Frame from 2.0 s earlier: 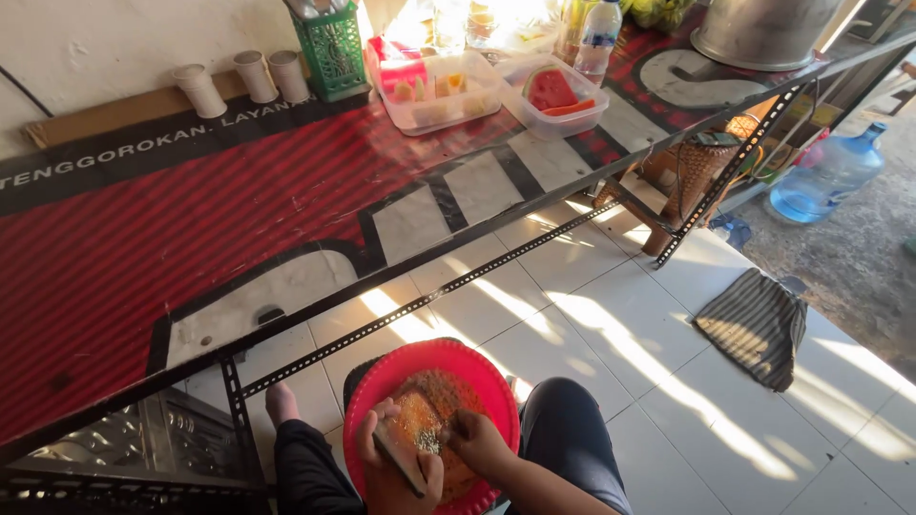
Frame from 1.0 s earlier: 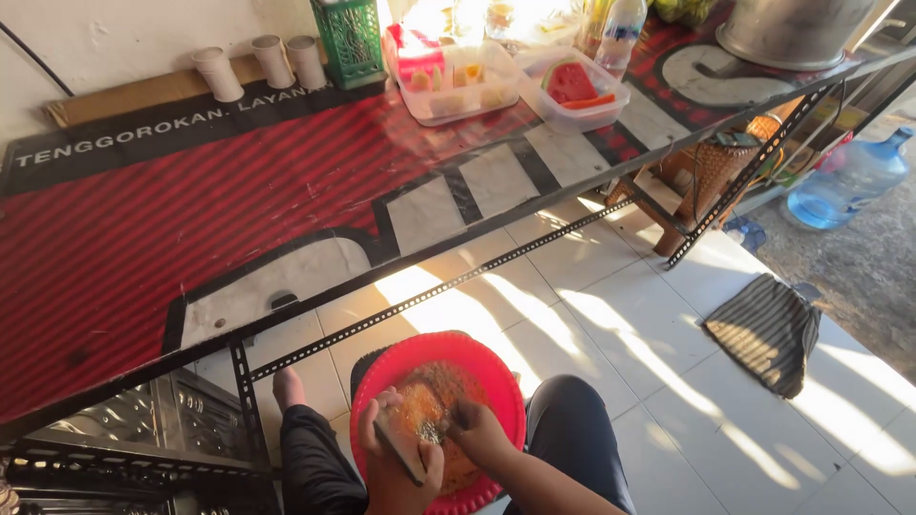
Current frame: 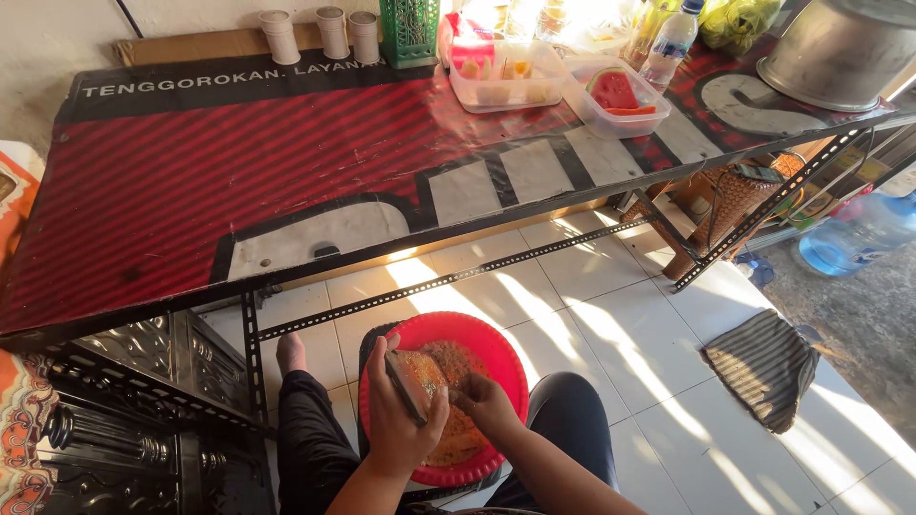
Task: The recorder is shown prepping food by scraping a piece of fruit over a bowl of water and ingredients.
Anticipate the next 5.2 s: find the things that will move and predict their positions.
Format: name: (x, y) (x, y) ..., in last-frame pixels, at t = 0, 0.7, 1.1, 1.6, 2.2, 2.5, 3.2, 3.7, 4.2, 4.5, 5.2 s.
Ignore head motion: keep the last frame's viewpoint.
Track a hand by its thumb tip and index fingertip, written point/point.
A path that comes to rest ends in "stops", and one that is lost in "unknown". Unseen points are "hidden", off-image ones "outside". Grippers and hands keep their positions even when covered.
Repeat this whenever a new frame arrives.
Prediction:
left hand: (439, 388)/(377, 341) (418, 390)/(381, 346) stops

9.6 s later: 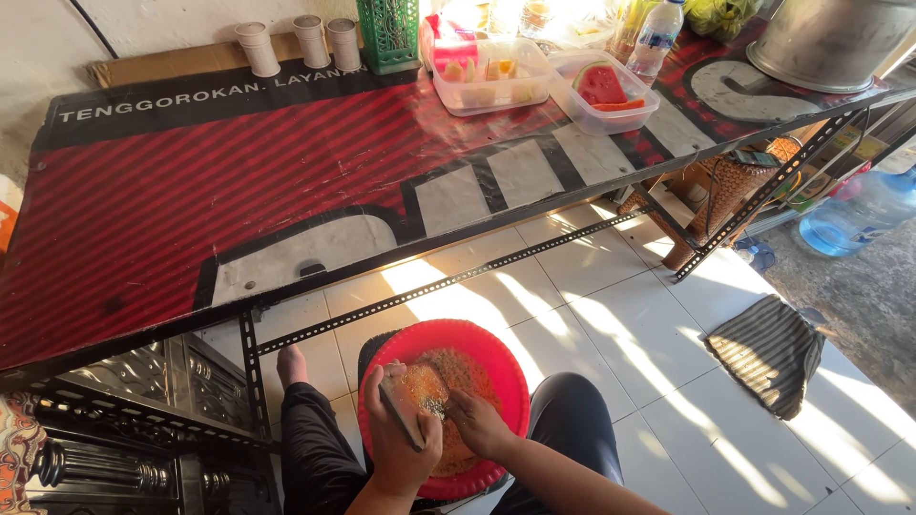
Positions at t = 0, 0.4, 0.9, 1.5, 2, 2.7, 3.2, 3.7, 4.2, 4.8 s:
flat hand grater: (415, 396) (415, 396) (417, 399) (417, 397) (418, 396) (416, 396) (407, 402) (401, 389) (396, 385) (403, 387)
left hand: (418, 413)/(375, 370) (417, 413)/(375, 370) (419, 415)/(377, 371) (419, 414)/(379, 368) (420, 414)/(378, 370) (418, 413)/(378, 369) (416, 416)/(371, 373) (411, 395)/(363, 351) stops
right hand: (449, 408)/(454, 411) (448, 407)/(452, 411) (451, 408)/(454, 410) (449, 408)/(453, 410) (450, 405)/(451, 407) (451, 403)/(451, 404) (473, 397)/(479, 397) (487, 456)/(482, 445) (494, 450)/(478, 433) (487, 456)/(477, 435)

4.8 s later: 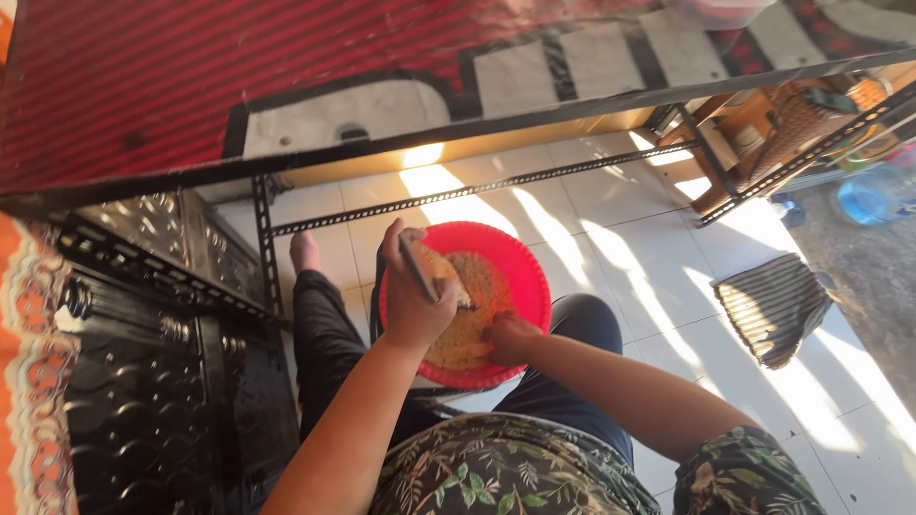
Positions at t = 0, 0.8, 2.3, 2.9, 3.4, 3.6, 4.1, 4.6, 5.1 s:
long orange fruit slice: hidden (475, 333) (489, 302) (484, 314) (481, 326) (476, 322) (480, 317) (495, 315) (499, 320)
right hand: (491, 359)/(484, 340) (488, 343)/(484, 321) (496, 299)/(493, 283) (489, 348)/(479, 328) (485, 358)/(477, 325) (480, 358)/(479, 327) (482, 331)/(478, 326) (506, 303)/(491, 292) (518, 323)/(508, 305)

